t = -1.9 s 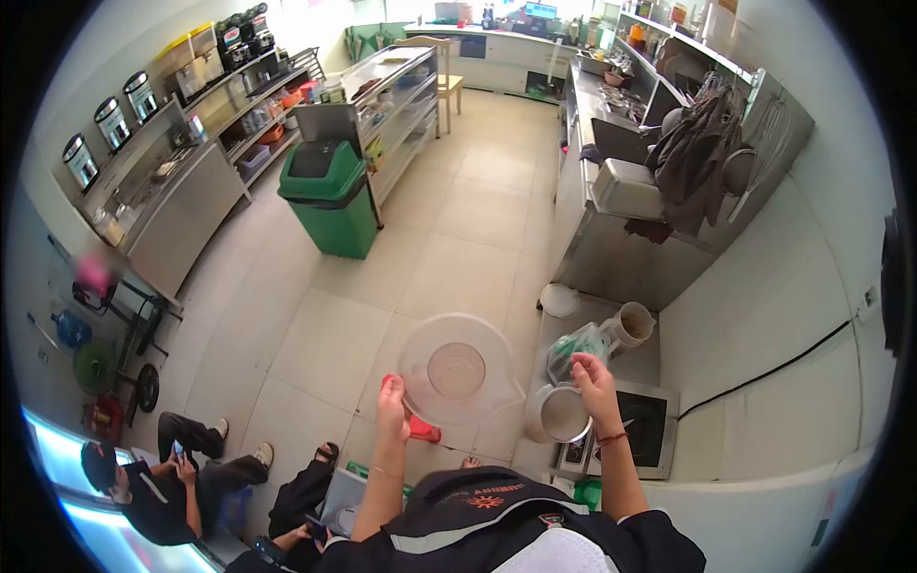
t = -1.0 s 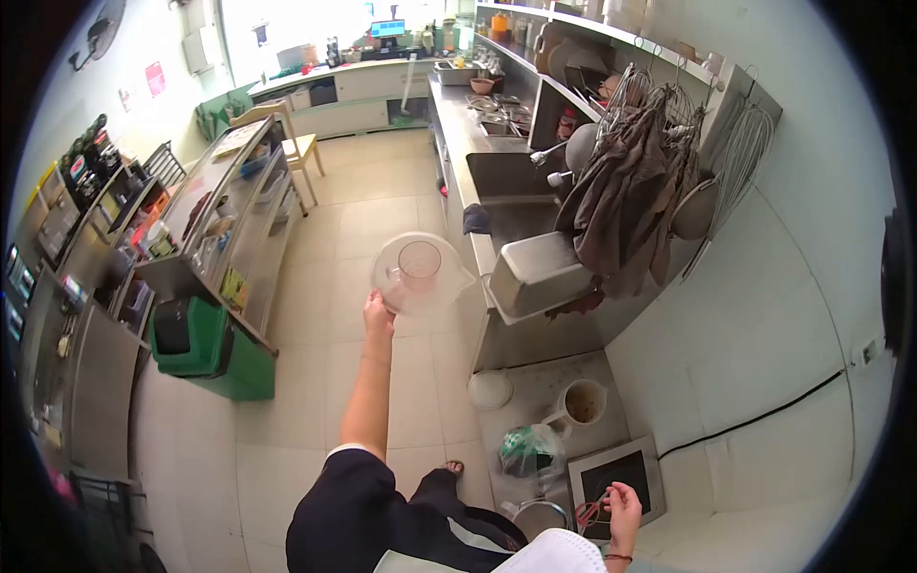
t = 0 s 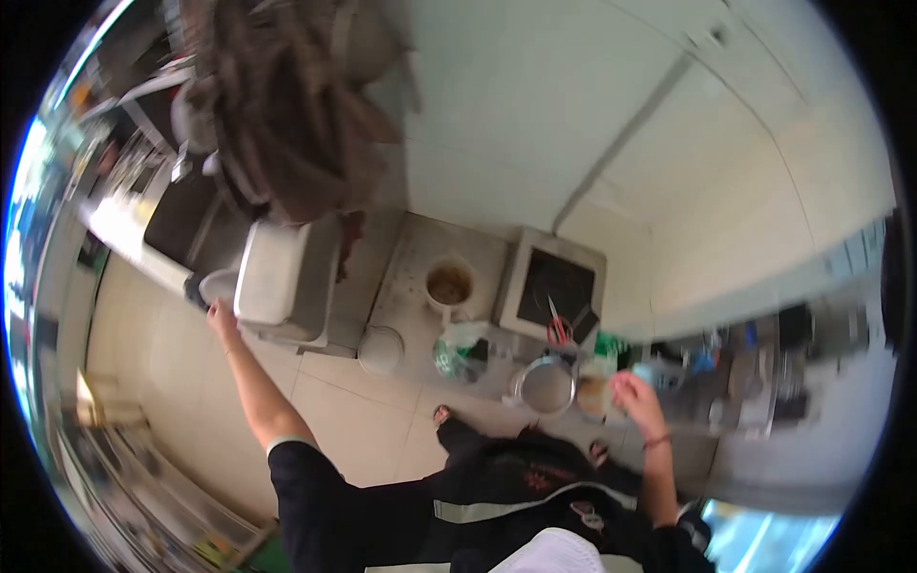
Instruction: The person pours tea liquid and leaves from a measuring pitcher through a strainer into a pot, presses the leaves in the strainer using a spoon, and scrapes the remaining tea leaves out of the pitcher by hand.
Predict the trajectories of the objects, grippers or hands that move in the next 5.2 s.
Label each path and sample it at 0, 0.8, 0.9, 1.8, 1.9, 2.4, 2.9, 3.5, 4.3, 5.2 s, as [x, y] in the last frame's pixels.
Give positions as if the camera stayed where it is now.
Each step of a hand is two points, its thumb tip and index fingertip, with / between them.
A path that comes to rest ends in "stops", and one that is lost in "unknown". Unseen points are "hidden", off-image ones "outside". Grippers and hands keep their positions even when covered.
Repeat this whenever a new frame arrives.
large measuring pitcher with tea leaves: hidden hidden hidden [796, 403] [796, 403] [796, 403] [796, 403] [796, 403] [796, 415] [767, 409]
red-handled metal spoon: hidden hidden hidden hidden hidden [815, 414] [815, 414] [815, 414] [806, 427] [779, 432]
left hand: [215, 293]/[221, 298] [320, 390]/[316, 396] [369, 420]/[363, 427] [681, 448]/[674, 440] [686, 456]/[680, 447] [721, 472]/[715, 468] [774, 451]/[770, 449] [805, 439]/[802, 428] [805, 431]/[797, 433] [781, 452]/[768, 458]
right hand: [619, 386]/[613, 381] [657, 451]/[652, 446] [660, 458]/[655, 454] [684, 524]/[679, 523] [681, 526]/[676, 525] [715, 513]/[711, 510] [770, 468]/[768, 467] [814, 429]/[811, 427] [816, 408]/[814, 406] [797, 403]/[794, 401]

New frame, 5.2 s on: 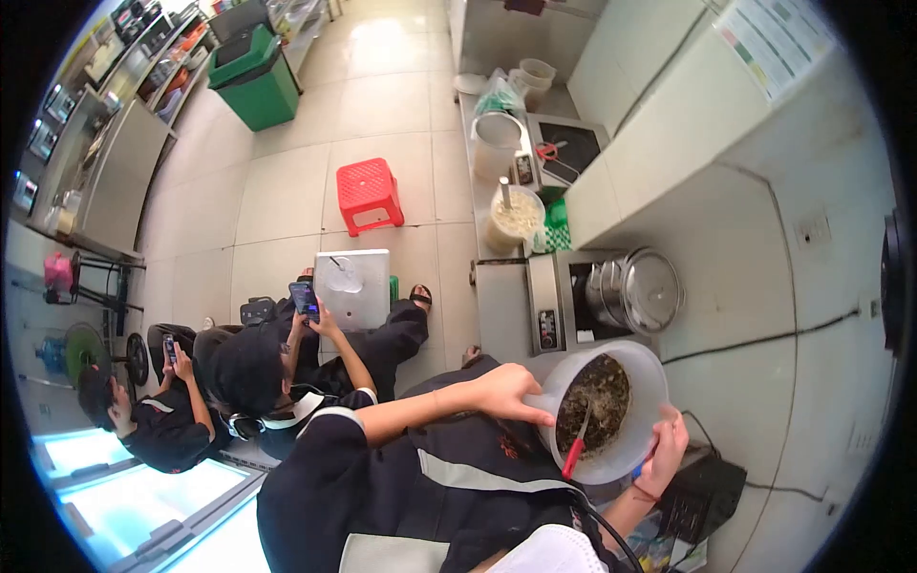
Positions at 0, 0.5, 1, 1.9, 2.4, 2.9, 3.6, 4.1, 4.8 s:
large measuring pitcher with tea leaves: [602, 410] [553, 235] [493, 138] [530, 59] [548, 103] [564, 113] stops
red-handled metal spoon: [579, 438] [552, 229] [489, 111] [525, 34] [548, 86] [562, 99] [565, 100] [565, 100] hidden
red plastic stool: [368, 195] [368, 195] [368, 195] [368, 195] [368, 195] [368, 195] [368, 195] [368, 195] [394, 186]
left hand: [545, 423]/[517, 399] [514, 226]/[479, 235] [454, 114]/[445, 136] [514, 13]/[500, 27] [548, 62]/[534, 69] [555, 76]/[542, 88] [391, 90]/[383, 83] [364, 80]/[362, 81] [390, 185]/[393, 193]
right hand: [662, 423]/[663, 406] [612, 196]/[604, 186] [537, 78]/[531, 71] [569, 37]/[573, 36] [578, 97]/[583, 97] [590, 99]/[595, 103] [406, 134]/[405, 145] [371, 129]/[368, 139] [446, 154]/[445, 158]

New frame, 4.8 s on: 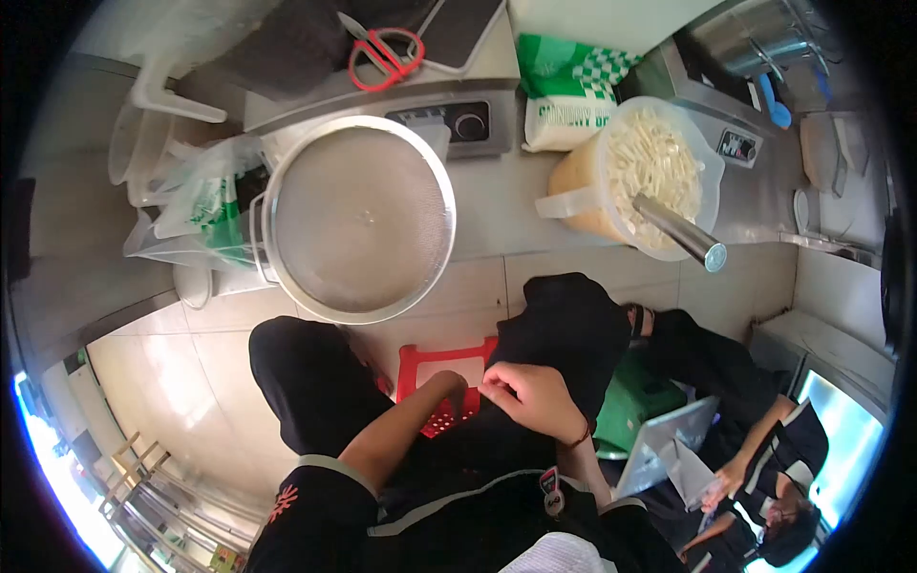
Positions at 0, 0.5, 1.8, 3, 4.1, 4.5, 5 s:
large measuring pitcher with tea leaves: [229, 36] [229, 36] [229, 36] [229, 36] [248, 6] [223, 49] [205, 73]
round metal mesh strainer: [360, 219] [360, 219] [338, 226] [339, 240] [347, 234] stops
clear plastic receiving pitcher: [385, 242] [385, 242] [380, 251] [371, 285] [350, 293] stops
red plastic stool: [444, 387] [415, 387] stops
left hand: [461, 408]/[465, 391] [455, 357]/[450, 326] [316, 301]/[290, 293] [303, 311]/[251, 291] [173, 72]/[196, 74] [129, 118]/[151, 116] [108, 153]/[135, 147]
right hand: [486, 388]/[491, 382] [455, 471]/[451, 462] unknown

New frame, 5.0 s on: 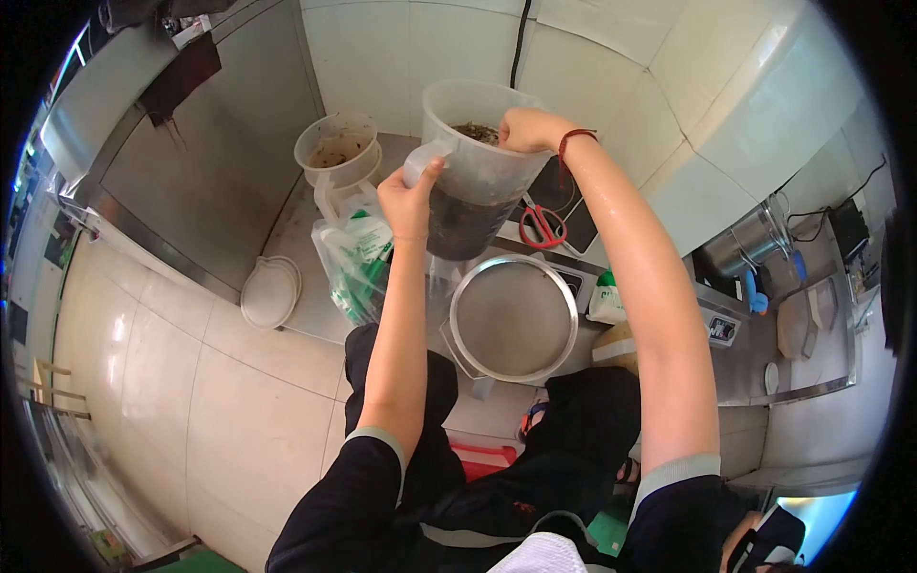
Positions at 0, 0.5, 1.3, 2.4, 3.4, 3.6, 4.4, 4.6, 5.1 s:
large measuring pitcher with tea leaves: [476, 169] [474, 170] [422, 212] [414, 329] [451, 321] [455, 319] [469, 325] stops
red-handled metal spoon: hidden hidden [492, 150] [511, 287] [520, 283] [528, 279] [553, 300] [559, 294] [572, 291]
left hand: [436, 159]/[432, 173] [436, 164]/[430, 174] [324, 181]/[319, 207] [267, 328]/[269, 319] [385, 308]/[351, 290] [396, 305]/[359, 287] [417, 295]/[380, 284] [419, 293]/[383, 282] [423, 289]/[387, 276]
right hand: [495, 152]/[506, 149] [499, 151]/[503, 145] [495, 132]/[495, 122] [513, 266]/[510, 254] [559, 285]/[552, 280] [570, 284]/[564, 281] [596, 300]/[605, 297] [606, 290]/[610, 292] [621, 283]/[625, 287]

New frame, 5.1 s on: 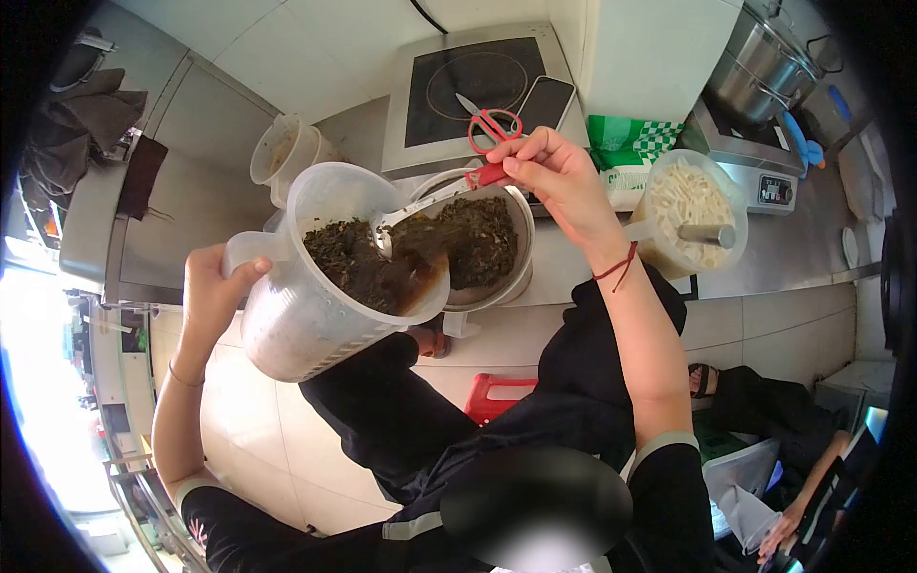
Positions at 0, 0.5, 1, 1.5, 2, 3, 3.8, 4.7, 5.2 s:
large measuring pitcher with tea leaves: [341, 275] [331, 274] [330, 270] [331, 271] [331, 272] [329, 272] [318, 279] [346, 279] [362, 273]
red-handled metal spoon: [437, 196] [473, 184] [485, 177] [491, 176] [471, 189] [430, 221] [482, 208] [500, 168] [416, 197]
left hand: [267, 262]/[259, 260] [262, 255]/[251, 254] [256, 254]/[245, 254] [260, 256]/[251, 253] [264, 255]/[254, 255] [277, 255]/[265, 257] [269, 248]/[256, 255] [298, 252]/[283, 248] [318, 240]/[298, 238]
right hand: [513, 160]/[522, 162] [544, 141]/[541, 133] [553, 135]/[550, 127] [558, 134]/[552, 128] [535, 149]/[514, 139] [483, 172]/[464, 185] [499, 156]/[501, 166] [555, 126]/[542, 143] [446, 169]/[430, 185]

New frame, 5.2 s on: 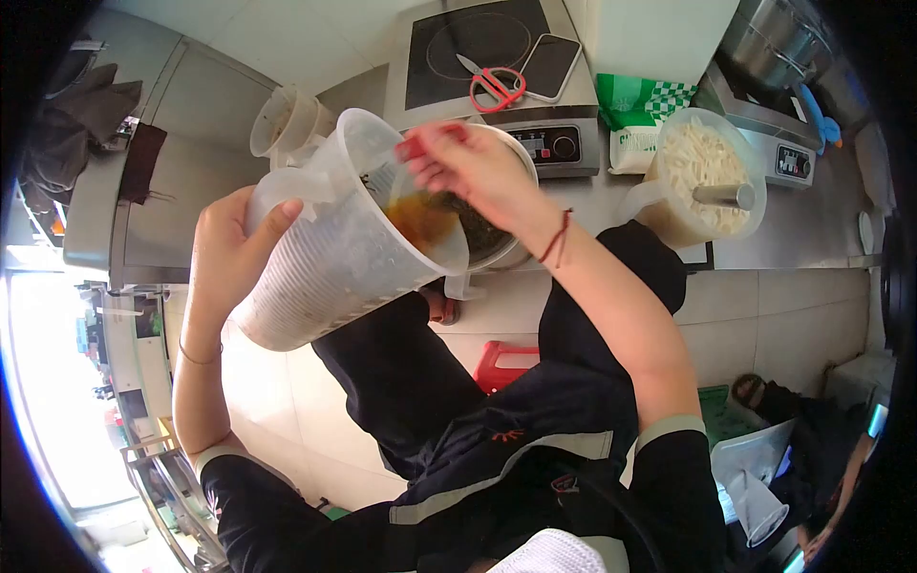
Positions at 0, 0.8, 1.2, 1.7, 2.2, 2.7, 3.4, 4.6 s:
large measuring pitcher with tea leaves: [348, 233] [349, 238] [351, 240] [350, 243] [349, 248] [346, 247] [321, 257] [350, 254]
red-handled metal spoon: [405, 152] [444, 169] [426, 182] [449, 174] [499, 146] [491, 140] [500, 138] [407, 189]
left hand: [299, 201]/[283, 202] [299, 208]/[283, 210] [304, 210]/[287, 212] [306, 213]/[286, 215] [297, 213]/[281, 211] [296, 194]/[270, 204] [264, 201]/[241, 213] [316, 189]/[282, 207]
right hand: [435, 121]/[420, 139] [478, 129]/[485, 150] [469, 137]/[460, 157] [478, 136]/[479, 150] [538, 105]/[539, 121] [529, 95]/[525, 114] [532, 93]/[530, 112] [424, 166]/[414, 180]

